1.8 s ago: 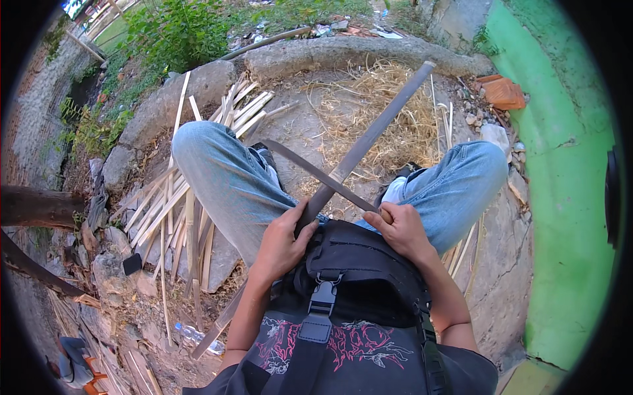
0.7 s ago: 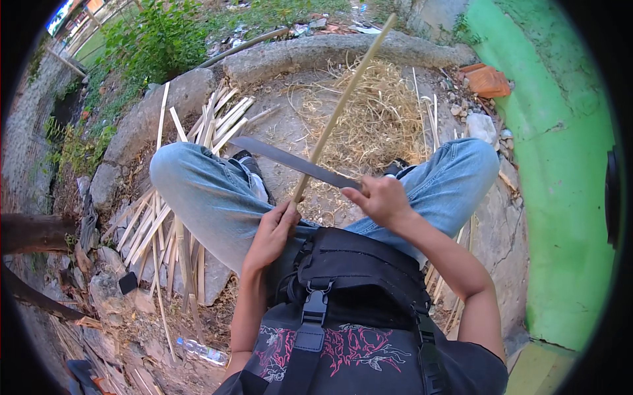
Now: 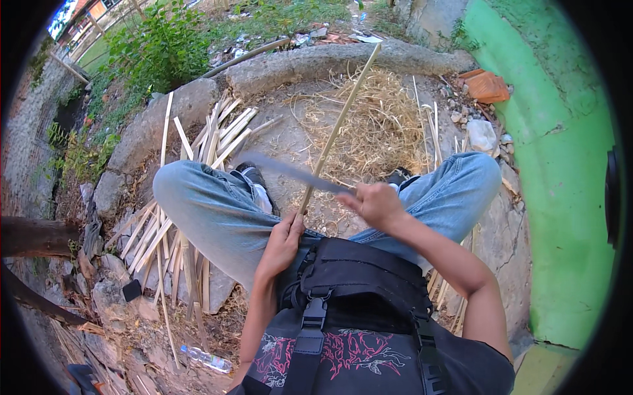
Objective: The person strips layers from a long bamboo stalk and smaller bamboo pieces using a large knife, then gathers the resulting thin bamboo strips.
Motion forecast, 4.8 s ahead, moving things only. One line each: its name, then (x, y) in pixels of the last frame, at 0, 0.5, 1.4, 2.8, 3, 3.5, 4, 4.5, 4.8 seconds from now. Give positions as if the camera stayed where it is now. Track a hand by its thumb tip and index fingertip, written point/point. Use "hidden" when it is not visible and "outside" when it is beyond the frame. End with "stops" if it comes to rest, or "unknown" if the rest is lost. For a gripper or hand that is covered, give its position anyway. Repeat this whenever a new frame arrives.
large knife: (312, 180) (320, 160) (406, 61) (400, 86) (360, 116) (428, 95) (315, 185) (341, 133) (356, 129)
long bamboo strip: (318, 170) (324, 166) (336, 176) (336, 165) (329, 165) (339, 160) (336, 174) (335, 163) (335, 168)
left hand: (301, 216)/(308, 212) (303, 222)/(308, 215) (308, 230)/(310, 218) (308, 219)/(311, 231) (305, 219)/(309, 231) (306, 221)/(319, 224) (315, 214)/(325, 218) stops
right hand: (342, 189)/(365, 197) (358, 159)/(379, 172) (412, 93)/(419, 118) (401, 106)/(412, 129) (388, 123)/(405, 135) (426, 91)/(430, 113) (353, 198)/(372, 215) (361, 164)/(382, 175) (375, 150)/(394, 166)

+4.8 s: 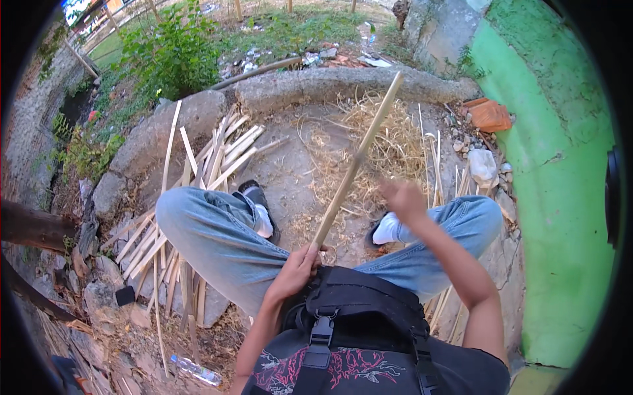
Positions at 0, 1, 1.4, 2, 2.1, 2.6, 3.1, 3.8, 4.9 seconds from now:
large knife: (362, 160) (389, 155) (458, 125) (452, 116) (453, 118) (400, 117) (353, 116) (320, 173) (308, 221)
long bamboo strip: (339, 197) (342, 210) (335, 211) (79, 29) (87, 46) (199, 163) (184, 197) (275, 242) (283, 254)
left hand: (318, 245)/(327, 249) (315, 250)/(327, 257) (301, 257)/(305, 255) (97, 57)/(93, 51) (97, 42)/(96, 35) (262, 170)/(248, 157) (81, 299)/(71, 206) (202, 383)/(218, 344) outside/(225, 382)
right hand: (379, 183)/(395, 197) (403, 165)/(414, 183) (466, 127)/(452, 146) (444, 128)/(444, 149) (441, 128)/(442, 149) (377, 175)/(396, 182) (325, 179)/(336, 183) (345, 214)/(366, 221) (352, 249)/(358, 263)

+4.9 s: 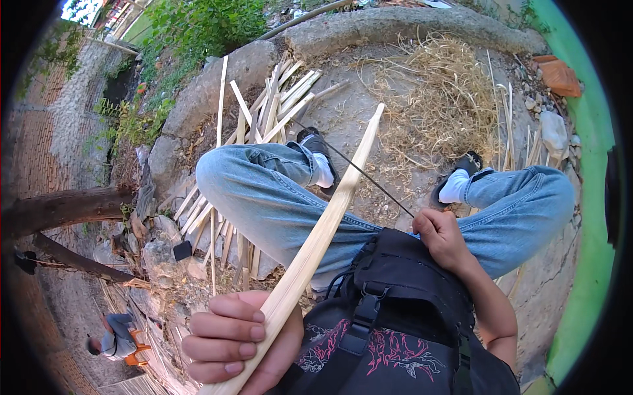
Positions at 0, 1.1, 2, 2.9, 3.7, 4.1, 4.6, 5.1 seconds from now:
large knife: (368, 177) (368, 211) (354, 221) (333, 198) (334, 191) (325, 191) (353, 154) (373, 143)
long bamboo strip: (324, 229) (343, 242) (343, 230) (323, 218) (305, 209) (291, 197) (286, 186) (294, 187)
left hand: outside/(229, 373) outside outside outside outside/(174, 374) (106, 346)/(144, 334) (83, 296)/(134, 312) (91, 316)/(135, 316)
right hand: (414, 215)/(420, 230) (410, 250)/(431, 255) (404, 231)/(419, 239) (389, 216)/(402, 227) (373, 215)/(393, 222) (365, 216)/(382, 220) (369, 188)/(375, 193) (379, 179)/(382, 184)

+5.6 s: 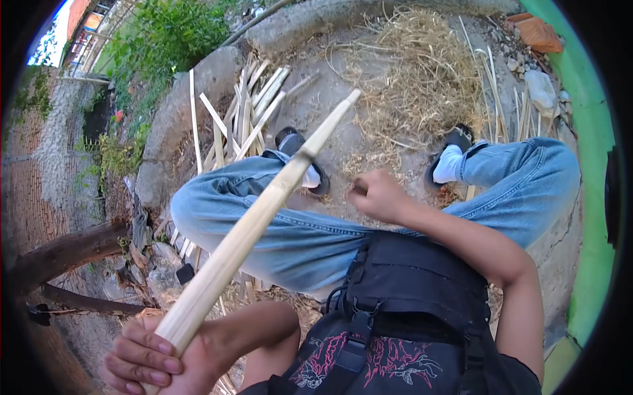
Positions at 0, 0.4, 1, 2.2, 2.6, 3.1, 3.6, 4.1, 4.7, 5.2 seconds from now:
large knife: (318, 166) (303, 184) (339, 135) (341, 125) (355, 119) (308, 138) (314, 135) (338, 109) (348, 101) (310, 94)
long bamboo strip: (257, 219) (254, 226) (270, 208) (256, 187) (257, 189) (243, 176) (226, 159) (224, 139) (216, 142) (212, 118)
left hand: (112, 385)/(143, 387) outside/(167, 394) outside outside/(142, 384) outside/(136, 366) (84, 388)/(95, 360) unknown
right hand: (355, 188)/(363, 190) (344, 209)/(355, 210) (364, 173)/(368, 171) (368, 162)/(372, 163) (368, 154)/(373, 155) (341, 170)/(346, 171) (344, 159)/(349, 163) (343, 139)/(348, 144) (350, 131)/(354, 137) (329, 120)/(334, 123)

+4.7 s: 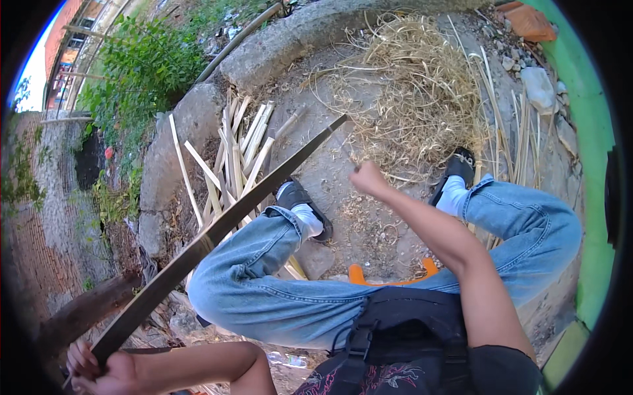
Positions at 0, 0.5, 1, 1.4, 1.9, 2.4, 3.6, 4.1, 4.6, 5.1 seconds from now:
large knife: (340, 144) (299, 156) (353, 139) (232, 200) (262, 173) (326, 143) (357, 139) (372, 159) (353, 193) (355, 165)
long bamboo strip: (213, 235) (205, 245) (213, 241) (174, 239) (182, 215) (189, 225) (174, 289) (205, 323) (207, 347) (206, 332)
right hand: (346, 179)/(350, 184) (324, 185)/(329, 182) (356, 164)/(362, 168) (292, 230)/(298, 225) (307, 198)/(310, 195) (344, 165)/(351, 169) (354, 165)/(362, 177) (376, 178)/(389, 174) (372, 210)/(381, 206) (360, 191)/(371, 202)

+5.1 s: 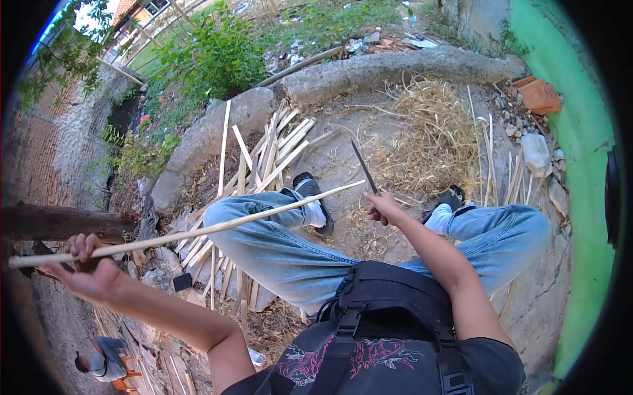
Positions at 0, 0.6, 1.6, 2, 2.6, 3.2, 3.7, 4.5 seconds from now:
large knife: (367, 172) (550, 160) (568, 163) (573, 154) (528, 255) (490, 311) (479, 286) (477, 307)
long bamboo strip: (213, 229) (340, 174) (385, 163) (247, 114) (295, 176) (321, 184) (296, 157) (300, 145)
left hand: (45, 263)/(66, 252) (101, 231)/(113, 225) (173, 183)/(175, 191) (156, 248)/(160, 242) (227, 243)/(238, 238) (219, 229)/(235, 221) (169, 192)/(188, 178) (250, 225)/(275, 211)
right hand: (366, 192)/(372, 206) (523, 115)/(522, 119) (563, 137)/(556, 141) (555, 134)/(553, 140) (509, 265)/(506, 274) (465, 320)/(466, 322) (458, 299)/(459, 303) (456, 313)/(457, 319)

